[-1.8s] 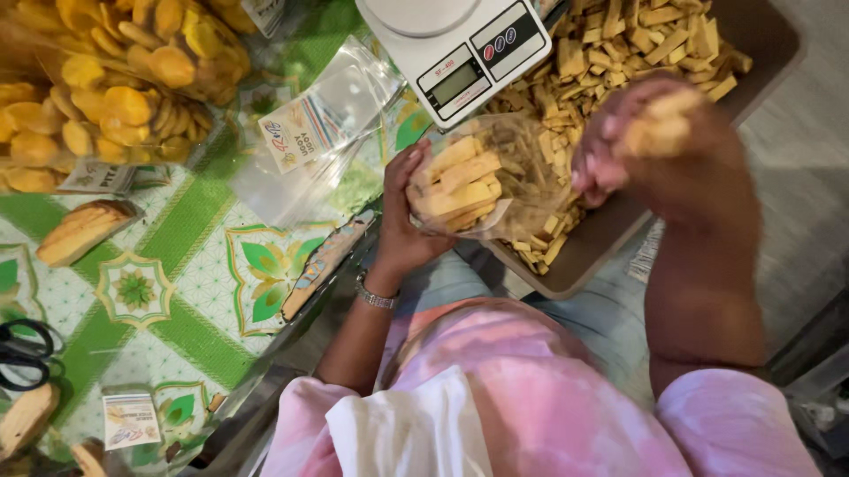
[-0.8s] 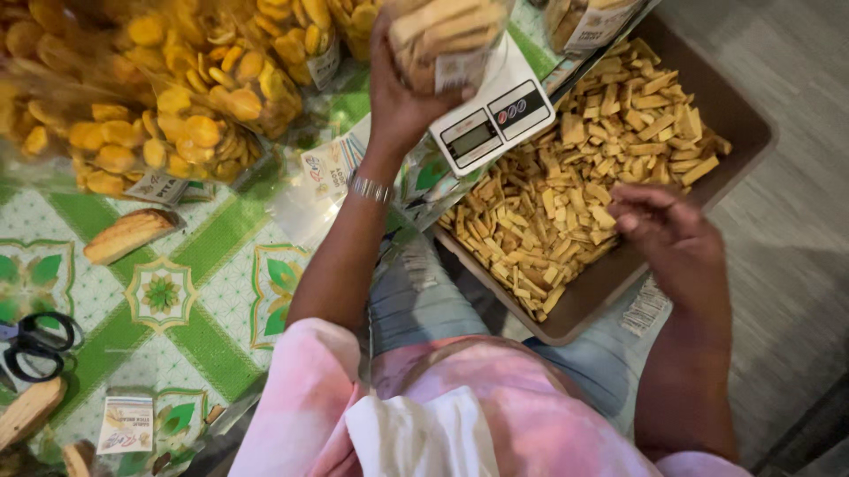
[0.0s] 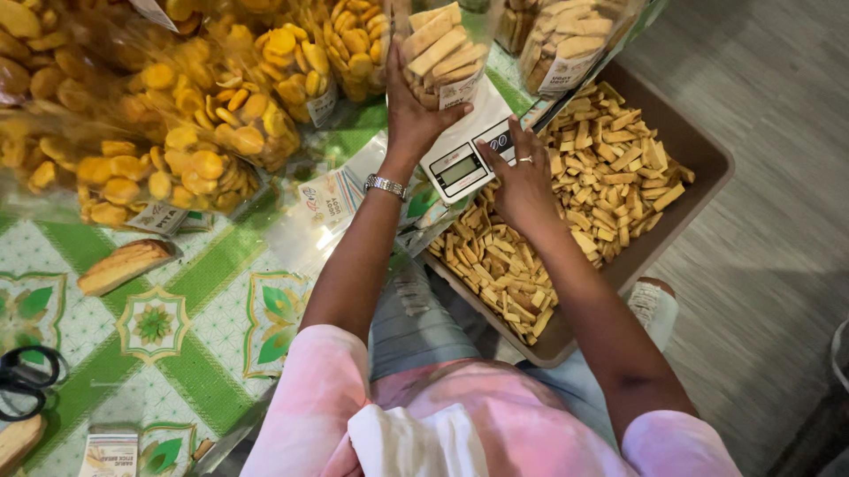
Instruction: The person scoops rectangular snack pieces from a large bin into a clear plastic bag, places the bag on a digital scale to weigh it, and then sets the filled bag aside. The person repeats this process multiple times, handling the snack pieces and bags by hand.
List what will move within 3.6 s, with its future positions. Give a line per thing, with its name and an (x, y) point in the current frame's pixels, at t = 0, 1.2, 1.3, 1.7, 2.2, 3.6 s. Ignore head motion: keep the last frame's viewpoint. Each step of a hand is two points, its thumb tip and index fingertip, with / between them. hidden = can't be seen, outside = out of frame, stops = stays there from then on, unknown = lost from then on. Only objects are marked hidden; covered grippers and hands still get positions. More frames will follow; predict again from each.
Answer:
clear bag of rectangular snack pieces: (444, 53) (430, 62) (438, 71) (506, 185) (477, 165) (442, 62)
left hand: (472, 107)/(393, 34) (477, 128)/(395, 34) (477, 150)/(398, 52) (532, 251)/(472, 138) (509, 227)/(430, 124) (443, 109)/(359, 29)
right hand: (507, 191)/(477, 145) (506, 178)/(485, 143) (503, 174)/(485, 143) (573, 164)/(511, 152) (596, 199)/(544, 177) (575, 240)/(552, 237)

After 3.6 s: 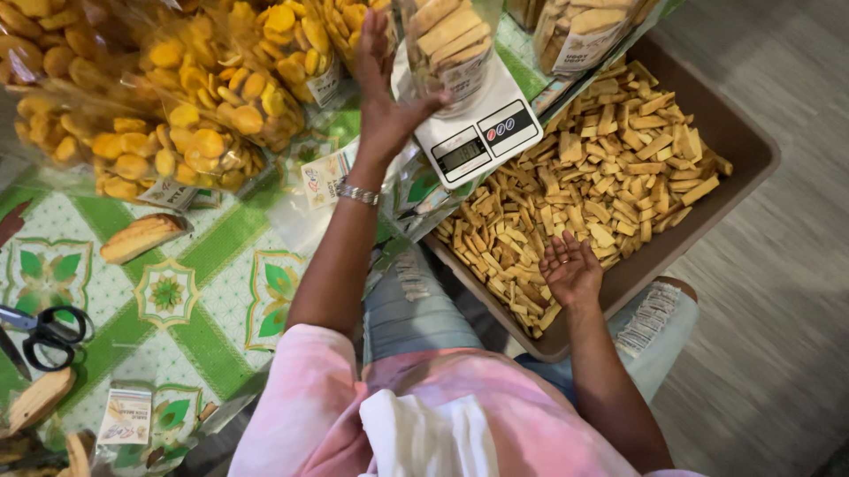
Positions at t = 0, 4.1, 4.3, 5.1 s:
clear bag of rectangular snack pieces: (450, 50) (450, 50) (450, 50) (490, 25)
right hand: (588, 240)/(565, 235) (574, 237)/(553, 233) (579, 240)/(551, 227) (538, 250)/(520, 235)

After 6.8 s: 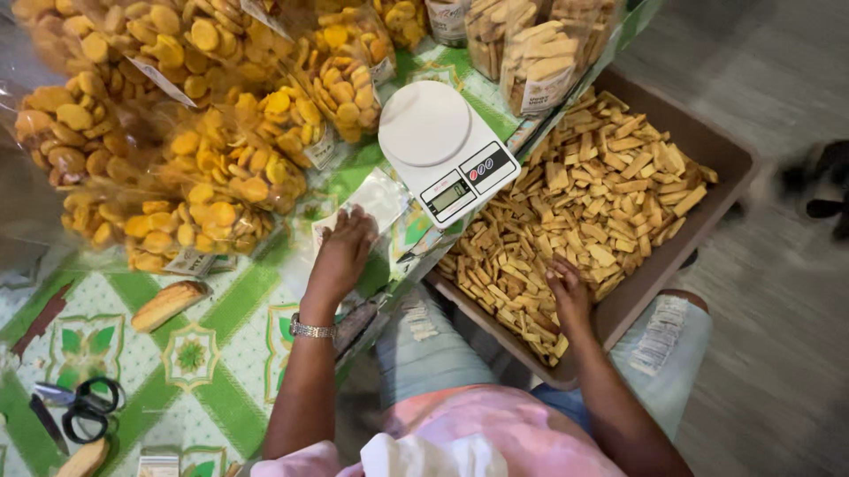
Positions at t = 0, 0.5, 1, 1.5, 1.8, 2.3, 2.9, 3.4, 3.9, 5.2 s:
empty clear labeled plastic bag: (367, 208) (519, 269) (500, 280) (508, 289) (514, 295) (523, 312) (527, 321) (526, 316) (529, 314) (523, 255)
left hand: (369, 236)/(369, 214) (491, 304)/(494, 266) (474, 235)/(486, 254) (481, 228)/(490, 254) (513, 255)/(513, 265) (519, 278)/(527, 276) (514, 286)/(516, 281) (520, 295)/(520, 297) (524, 299)/(520, 290) (498, 292)/(503, 284)
right hand: (551, 272)/(551, 259) (526, 256)/(525, 236) (495, 258)/(496, 259) (503, 246)/(506, 253) (534, 245)/(535, 250) (537, 253)/(550, 275) (521, 269)/(537, 282) (524, 270)/(541, 285) (527, 270)/(544, 286) (558, 279)/(565, 275)

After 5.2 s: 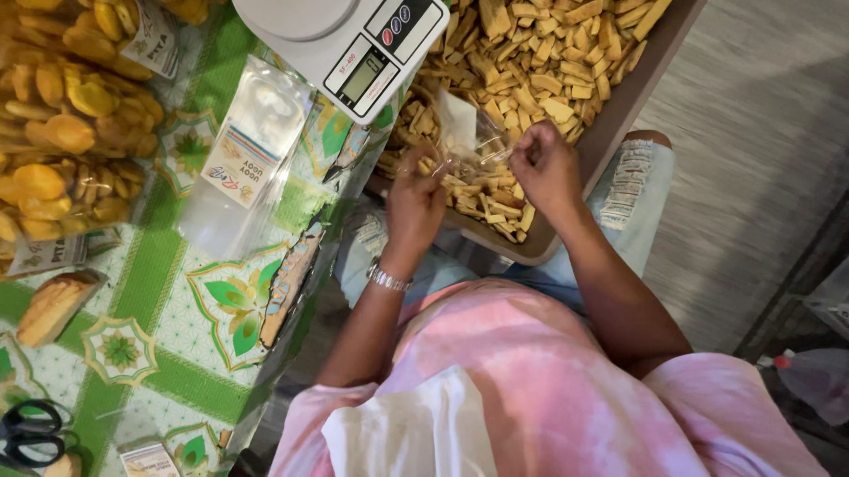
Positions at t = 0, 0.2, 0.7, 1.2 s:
empty clear labeled plastic bag: (464, 135) (467, 150) (534, 144) (510, 208)
left hand: (445, 185)/(448, 174) (454, 187)/(465, 154) (541, 240)/(562, 214) (450, 170)/(469, 171)
right hand: (509, 151)/(516, 144) (503, 173)/(501, 160) (521, 141)/(509, 118) (478, 228)/(464, 208)

